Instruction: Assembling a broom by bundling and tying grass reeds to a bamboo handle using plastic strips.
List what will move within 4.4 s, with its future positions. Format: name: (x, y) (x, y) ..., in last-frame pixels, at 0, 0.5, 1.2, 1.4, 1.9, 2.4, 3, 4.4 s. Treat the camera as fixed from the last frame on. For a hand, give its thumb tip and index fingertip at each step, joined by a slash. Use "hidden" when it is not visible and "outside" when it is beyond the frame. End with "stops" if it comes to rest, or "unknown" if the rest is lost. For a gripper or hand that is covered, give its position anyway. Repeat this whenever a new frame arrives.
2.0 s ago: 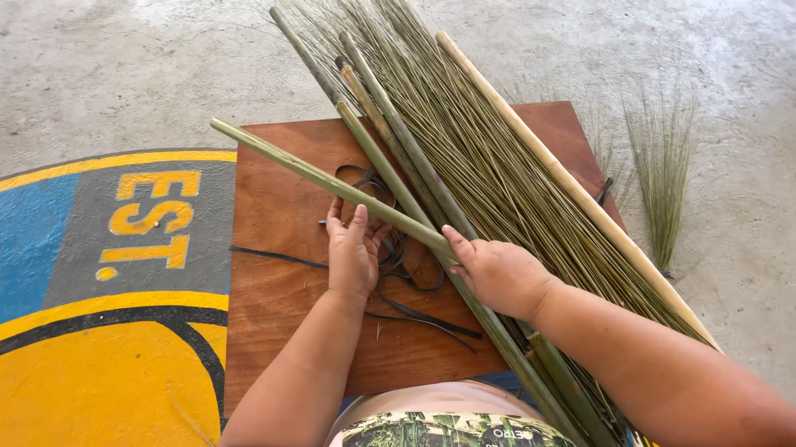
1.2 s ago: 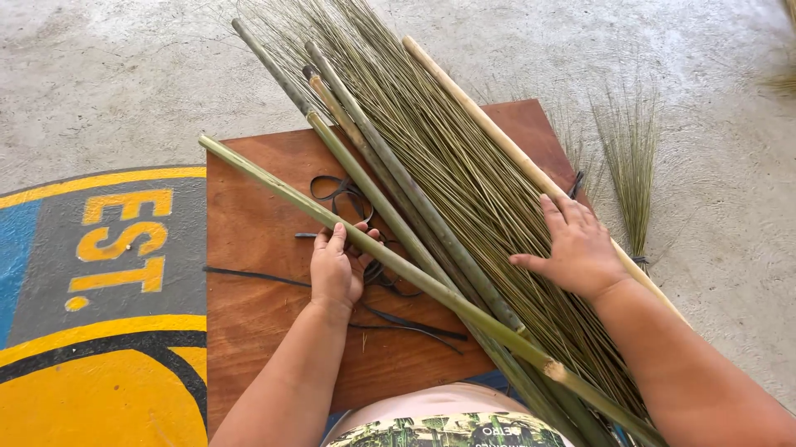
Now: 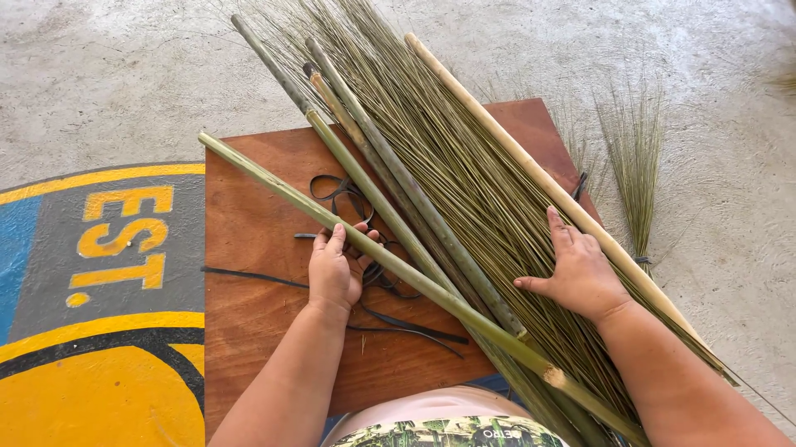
green bamboo handle: (417, 278) (415, 278) (417, 279) (416, 279) (417, 279) (398, 277) (275, 260) (394, 274)
bundle of grass reeds: hidden hidden hidden hidden hidden (522, 187) (516, 169) (329, 145)
left hand: (337, 226)/(345, 221) (337, 225)/(343, 221) (339, 224)/(346, 220) (339, 225)/(347, 219) (339, 225)/(346, 219) (313, 221)/(322, 219) (168, 208)/(153, 208) (303, 185)/(326, 154)
right hand: (517, 285)/(558, 205) (516, 286)/(548, 206) (532, 280)/(545, 216) (532, 279)/(545, 222) (533, 277)/(545, 230) (544, 253)/(543, 220) (519, 202)/(519, 186) (433, 209)/(419, 162)

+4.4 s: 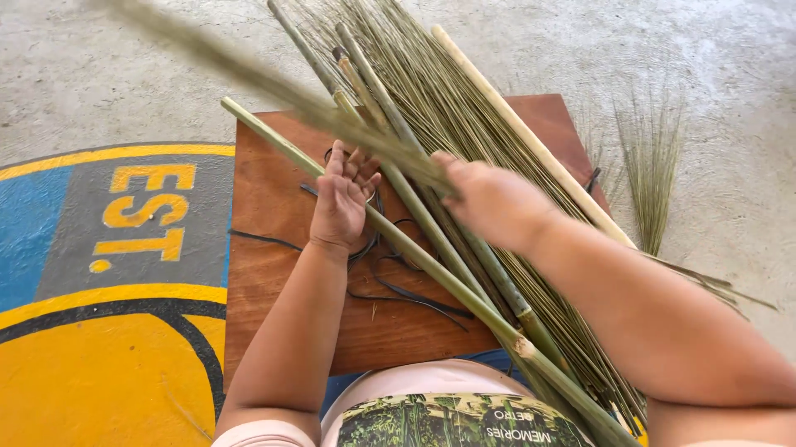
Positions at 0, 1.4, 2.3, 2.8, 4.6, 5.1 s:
bundle of grass reeds: (354, 130) hidden hidden (749, 216) (381, 106) (237, 139)
left hand: (326, 168)/(349, 140) (484, 262)/(470, 142) (167, 83)/(204, 116) (138, 29)/(215, 71) unknown
right hand: (454, 200)/(443, 152) (652, 39)/(649, 13) (702, 141)/(702, 120) (713, 46)/(714, 20) (324, 115)/(339, 106) (240, 254)/(261, 216)

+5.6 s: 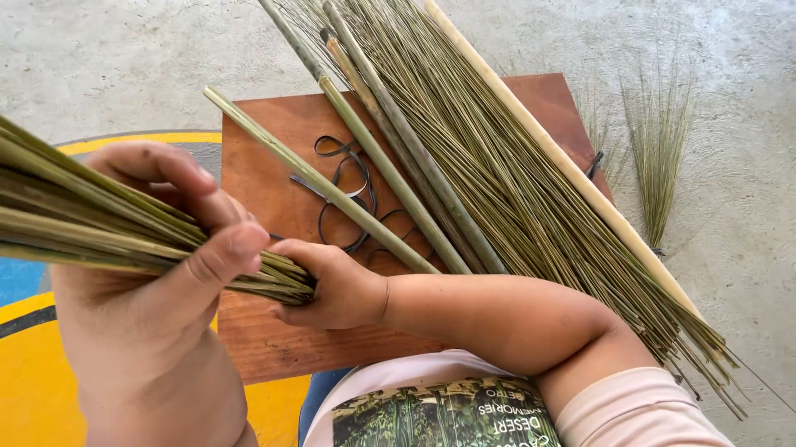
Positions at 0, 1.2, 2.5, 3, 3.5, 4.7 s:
bundle of grass reeds: (131, 223) (139, 204) (159, 250) (192, 202) (187, 190) (150, 165)
left hand: (251, 236)/(186, 190) (258, 183)/(210, 161) (324, 248)/(286, 216) (291, 194)/(251, 179) (301, 187)/(259, 180) (280, 180)/(245, 165)
right hand: (276, 318)/(261, 260) (293, 318)/(270, 240) (306, 324)/(288, 299) (366, 297)/(309, 214) (531, 213)/(560, 171) (540, 207)/(538, 197)

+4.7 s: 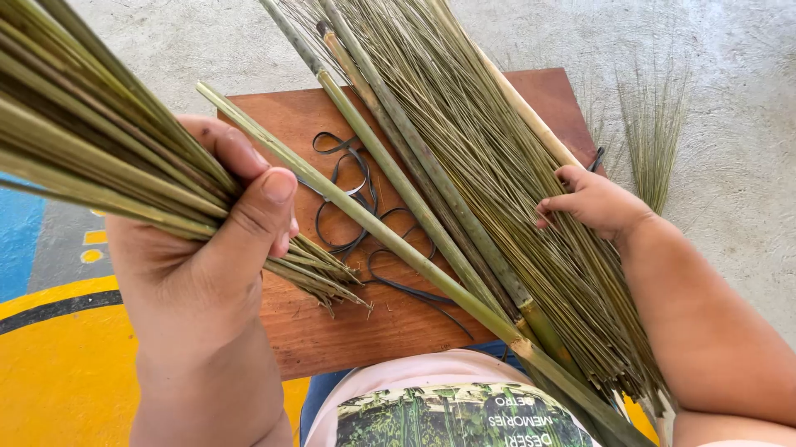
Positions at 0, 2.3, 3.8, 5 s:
bundle of grass reeds: (143, 161) (232, 99) (313, 135) (362, 118)
left hand: (282, 177)/(245, 161) (293, 82)/(281, 103) (355, 199)/(275, 57) (353, 300)/(336, 287)
right hand: (540, 202)/(537, 192) outside (294, 242)/(363, 101) (307, 217)/(337, 150)

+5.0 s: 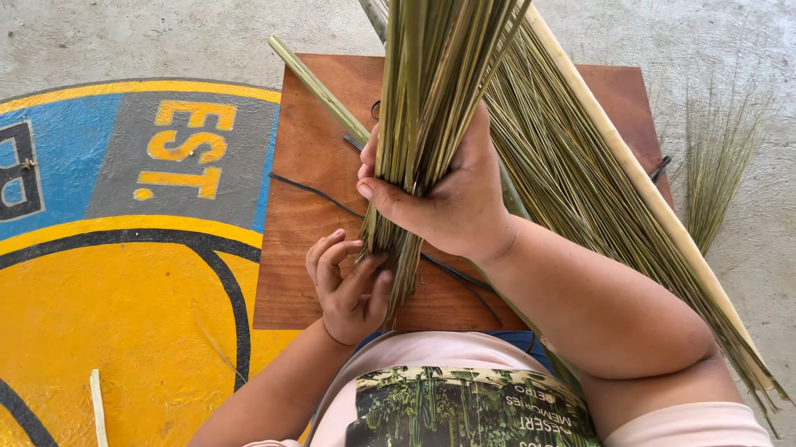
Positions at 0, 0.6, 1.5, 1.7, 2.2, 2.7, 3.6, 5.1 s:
green bamboo handle: (466, 245) (466, 245) (466, 245) (466, 245) (466, 245) (466, 245) (466, 245) (433, 202)
bundle of grass reeds: (429, 87) (449, 96) (475, 98) (475, 80) (389, 74) (387, 82) (386, 82) (251, 72)
left hand: (393, 273)/(379, 258) (393, 259)/(386, 251) (396, 265)/(390, 256) (380, 275)/(373, 274) (376, 236)/(378, 226) (418, 189)/(381, 107) (416, 176)/(395, 135) (357, 145)/(361, 133)
right hand: (366, 181)/(408, 113) (382, 191)/(434, 122) (400, 178)/(450, 50) (402, 131)/(447, 23) (345, 115)/(367, 81) (354, 155)/(362, 126) (359, 181)/(363, 153) (491, 292)/(491, 236)

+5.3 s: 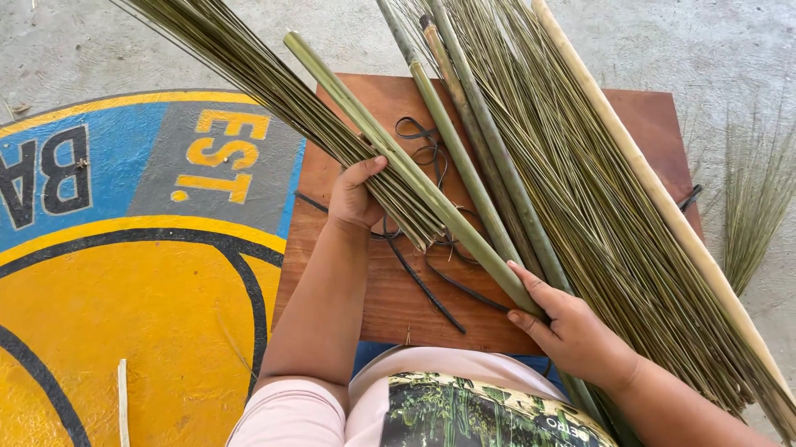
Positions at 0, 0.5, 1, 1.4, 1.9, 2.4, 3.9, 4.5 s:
green bamboo handle: (456, 225) (460, 240) (470, 248) (489, 257) (485, 260) (509, 272) (514, 279) (528, 306)
bundle of grass reeds: (286, 93) (288, 97) (308, 101) (331, 113) (345, 123) (350, 129) (338, 131) (354, 140)
left hand: (380, 160)/(384, 148) (365, 153)/(370, 135) (390, 155)/(378, 130) (414, 170)/(399, 147) (436, 186)/(421, 170) (396, 164)/(410, 153) (420, 170)/(409, 161) (398, 158)/(397, 155)
right hand: (512, 317)/(513, 260) (521, 331)/(516, 278) (527, 338)/(525, 280) (534, 322)/(541, 246) (437, 253)/(457, 168) (430, 226)/(431, 193) (423, 255)/(443, 162) (444, 254)/(430, 214)

